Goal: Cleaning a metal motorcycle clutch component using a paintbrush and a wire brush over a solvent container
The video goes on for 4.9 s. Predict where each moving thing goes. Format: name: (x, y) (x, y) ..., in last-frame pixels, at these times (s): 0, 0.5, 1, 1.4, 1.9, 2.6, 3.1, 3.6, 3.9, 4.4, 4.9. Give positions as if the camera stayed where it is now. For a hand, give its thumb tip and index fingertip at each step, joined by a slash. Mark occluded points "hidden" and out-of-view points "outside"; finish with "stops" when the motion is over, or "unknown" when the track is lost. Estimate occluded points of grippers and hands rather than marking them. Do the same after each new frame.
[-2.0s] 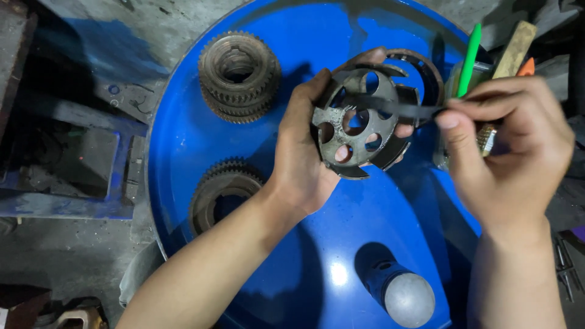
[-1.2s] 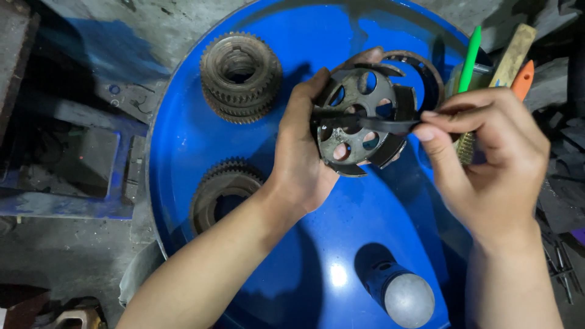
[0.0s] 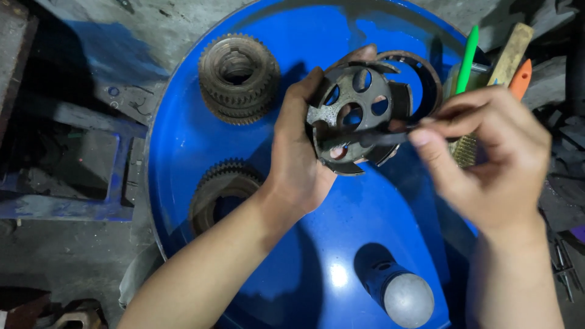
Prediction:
metal clutch basket with holes: (357, 117) (356, 115) (356, 116) (354, 114) (356, 117) (358, 117) (353, 114) (355, 115) (356, 116) (358, 113) (368, 126)
black-handled wire brush: (384, 137) (385, 131) (381, 145) (383, 142) (389, 134) (393, 136) (398, 137) (389, 148) (393, 146) (403, 134) (400, 134)
left hand: (313, 74)/(370, 55) (308, 75)/(367, 52) (308, 72)/(368, 53) (305, 73)/(364, 51) (309, 73)/(368, 55) (308, 73)/(369, 54) (302, 70)/(362, 49) (308, 69)/(370, 50) (311, 70)/(372, 54) (317, 67)/(374, 45) (327, 73)/(389, 62)
right hand: (417, 129)/(437, 136) (423, 119)/(447, 131) (414, 133)/(434, 138) (415, 131)/(436, 135) (421, 127)/(447, 136) (426, 126)/(449, 135) (430, 126)/(452, 132) (424, 135)/(445, 137) (427, 135)/(448, 135) (435, 122)/(461, 134) (430, 129)/(457, 129)

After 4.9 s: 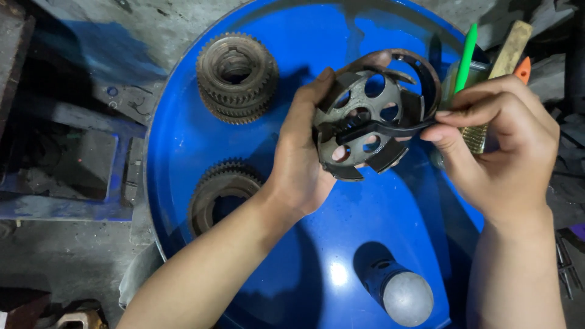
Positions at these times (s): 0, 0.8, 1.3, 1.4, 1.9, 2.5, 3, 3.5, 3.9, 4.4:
metal clutch basket with holes: (366, 122) (361, 121) (361, 119) (357, 117) (359, 119) (359, 119) (356, 115) stops
black-handled wire brush: (398, 131) (404, 116) (381, 145) (390, 130) (380, 147) (392, 134) (391, 127) (403, 113) (396, 115) (415, 102)
left hand: (324, 69)/(386, 59) (324, 74)/(380, 61) (318, 73)/(375, 60) (313, 72)/(373, 59) (314, 71)/(374, 58) (315, 73)/(375, 58) (308, 72)/(366, 53) stops
right hand: (428, 125)/(455, 125) (429, 113)/(455, 121) (411, 141)/(433, 140) (421, 128)/(446, 132) (409, 142)/(430, 138) (422, 130)/(446, 132) (424, 122)/(449, 127) (435, 111)/(454, 120) (433, 114)/(454, 119) (443, 107)/(462, 117)

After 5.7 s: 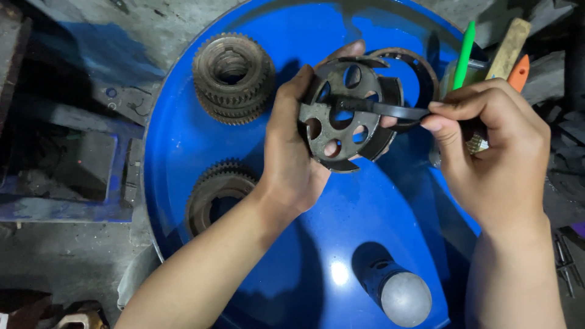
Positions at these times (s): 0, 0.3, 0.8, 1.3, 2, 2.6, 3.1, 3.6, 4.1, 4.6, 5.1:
metal clutch basket with holes: (350, 114) (351, 114) (353, 115) (350, 115) (347, 111) (348, 110) (354, 113) (353, 113) (351, 112) (359, 105) (355, 99)
black-handled wire brush: (397, 111) (392, 119) (375, 128) (373, 131) (374, 129) (401, 123) (380, 138) (395, 127) (378, 136) (404, 119) (378, 129)
left hand: (302, 71)/(361, 52) (304, 70)/(362, 51) (304, 70)/(363, 52) (302, 70)/(361, 52) (297, 68)/(356, 47) (297, 69)/(357, 44) (303, 70)/(363, 49) (303, 69)/(362, 50) (300, 68)/(362, 48) (310, 62)/(361, 81) (296, 51)/(379, 62)
right hand: (423, 115)/(440, 122) (420, 122)/(434, 125) (414, 124)/(431, 129) (414, 129)/(432, 135) (412, 132)/(427, 134) (427, 121)/(445, 125) (415, 123)/(441, 129) (422, 113)/(447, 122) (411, 120)/(437, 125) (430, 108)/(458, 114) (408, 125)/(436, 126)

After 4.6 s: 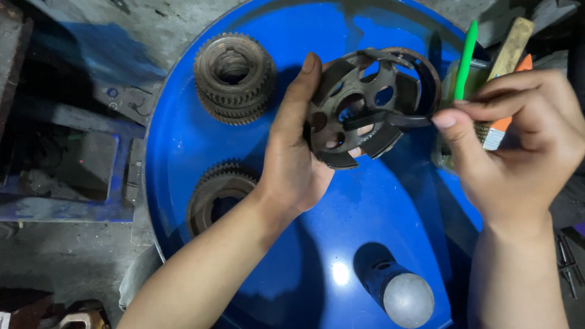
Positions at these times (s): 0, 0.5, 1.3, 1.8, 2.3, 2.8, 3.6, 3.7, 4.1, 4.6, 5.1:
metal clutch basket with holes: (362, 109) (357, 102) (354, 102) (354, 101) (353, 102) (352, 101) (357, 104) (355, 102) (360, 106) stops
black-handled wire brush: (406, 121) (380, 132) (381, 130) (402, 118) (382, 134) (384, 134) (391, 139) (401, 130) (379, 141) (384, 139) (396, 132)
left hand: (312, 65)/(363, 85) (298, 54)/(382, 65) (295, 57)/(368, 63) (296, 62)/(359, 68) (298, 60)/(371, 61) (298, 60)/(369, 60) (308, 59)/(372, 58) (306, 59)/(369, 52) (313, 62)/(376, 68) (311, 61)/(368, 68) (304, 64)/(367, 74)
right hand: (432, 110)/(461, 116) (411, 128)/(439, 128) (413, 121)/(441, 124) (425, 111)/(459, 120) (410, 125)/(438, 128) (412, 125)/(442, 133) (417, 129)/(446, 134) (428, 124)/(463, 131) (411, 128)/(438, 139) (415, 125)/(446, 138) (424, 125)/(451, 127)

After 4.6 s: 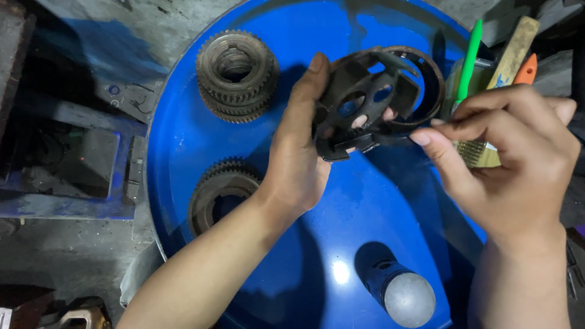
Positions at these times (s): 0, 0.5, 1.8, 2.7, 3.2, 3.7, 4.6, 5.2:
metal clutch basket with holes: (365, 106) (365, 105) (360, 106) (359, 105) (365, 110) (366, 108) (379, 126) (382, 125)
black-handled wire brush: (388, 138) (400, 131) (408, 125) (377, 133) (395, 129) (388, 137) (400, 123) (399, 132)
left hand: (317, 58)/(374, 66) (310, 62)/(373, 72) (303, 66)/(371, 64) (299, 65)/(360, 66) (312, 68)/(374, 68) (314, 68)/(370, 64) (337, 83)/(390, 77) (334, 95)/(385, 77)
right hand: (420, 124)/(450, 138) (429, 124)/(456, 126) (436, 117)/(467, 123) (414, 126)/(441, 132) (421, 129)/(453, 133) (420, 133)/(451, 136) (438, 117)/(465, 125) (438, 124)/(464, 131)

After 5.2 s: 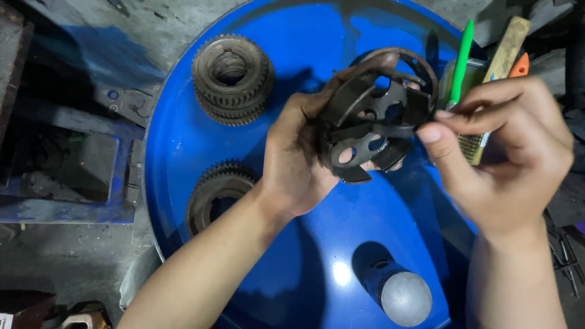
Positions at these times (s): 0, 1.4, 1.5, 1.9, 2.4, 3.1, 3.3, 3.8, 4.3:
black-handled wire brush: (391, 131) (398, 125) (384, 132) (406, 113) (402, 111) (417, 103) (410, 106) (424, 98) (421, 105)
left hand: (325, 95)/(375, 76) (325, 96)/(373, 75) (322, 94)/(368, 81) (320, 92)/(372, 70) (316, 92)/(368, 69) (324, 75)/(382, 83) (325, 75)/(381, 83) (324, 76)/(371, 87) (330, 78)/(384, 88)
right hand: (428, 121)/(454, 128) (428, 120)/(451, 128) (423, 123)/(446, 130) (439, 107)/(467, 119) (443, 103)/(468, 116) (455, 98)/(481, 107) (447, 103)/(472, 113) (461, 100)/(486, 106) (455, 101)/(482, 109)

